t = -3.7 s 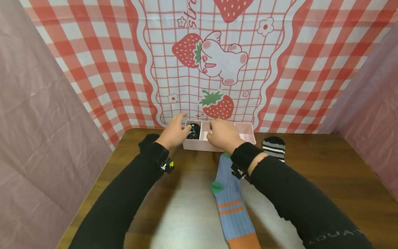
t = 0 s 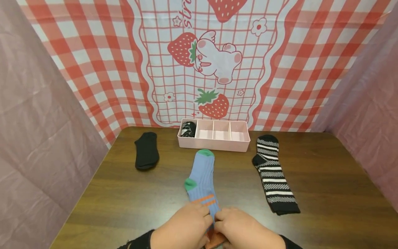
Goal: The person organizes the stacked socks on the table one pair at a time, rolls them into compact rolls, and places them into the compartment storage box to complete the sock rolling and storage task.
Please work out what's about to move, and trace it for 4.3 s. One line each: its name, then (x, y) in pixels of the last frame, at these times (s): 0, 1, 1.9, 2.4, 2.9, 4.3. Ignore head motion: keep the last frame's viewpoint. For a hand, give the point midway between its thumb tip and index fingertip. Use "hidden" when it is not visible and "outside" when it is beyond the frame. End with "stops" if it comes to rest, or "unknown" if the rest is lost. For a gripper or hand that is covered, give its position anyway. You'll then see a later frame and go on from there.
left hand: (212, 231) (216, 235) (214, 233) (212, 227) (217, 234) (210, 222)
right hand: (224, 238) (219, 228) (218, 234) (220, 227) (220, 224) (220, 233)

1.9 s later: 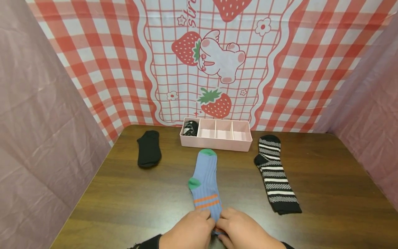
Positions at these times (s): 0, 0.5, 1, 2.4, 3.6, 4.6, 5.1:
blue socks with green toes and orange stripes: (206, 190) (208, 191) (209, 191) (207, 191) (211, 194) stops
left hand: (215, 232) (214, 225) (218, 232) (212, 220) (216, 220) (217, 221) (214, 225)
right hand: (220, 232) (222, 225) (222, 223) (222, 231) (219, 221) (219, 228) (218, 229)

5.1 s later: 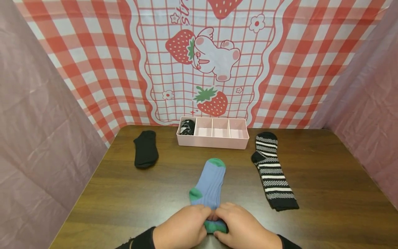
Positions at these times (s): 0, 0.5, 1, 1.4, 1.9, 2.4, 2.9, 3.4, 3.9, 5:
blue socks with green toes and orange stripes: (210, 194) (210, 194) (210, 195) (210, 195) (210, 195) (209, 199) (209, 199) (212, 200) (212, 201) (209, 203)
left hand: (212, 224) (211, 225) (214, 226) (214, 223) (214, 223) (212, 221) (212, 221) (213, 225) (212, 226) (211, 215)
right hand: (216, 228) (217, 226) (216, 224) (217, 222) (218, 221) (220, 227) (219, 227) (219, 224) (223, 223) (218, 220)

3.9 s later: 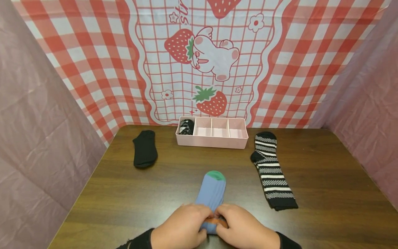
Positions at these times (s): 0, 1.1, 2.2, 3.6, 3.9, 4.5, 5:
blue socks with green toes and orange stripes: (211, 201) (208, 203) (211, 207) (210, 211) stops
left hand: (211, 226) (210, 214) (216, 221) (211, 214) (212, 220) stops

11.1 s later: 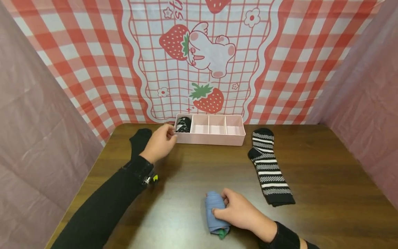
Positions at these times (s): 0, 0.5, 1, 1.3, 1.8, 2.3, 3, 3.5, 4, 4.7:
blue socks with green toes and orange stripes: (216, 214) (218, 214) (217, 214) (218, 214) (218, 214) (218, 217) (220, 160) (207, 138) (200, 123) (199, 117)
left hand: (180, 133) (180, 118) stops
right hand: (220, 207) (221, 206) (220, 206) (221, 206) (221, 206) (221, 209) (225, 155) (209, 133) (201, 120) (206, 111)

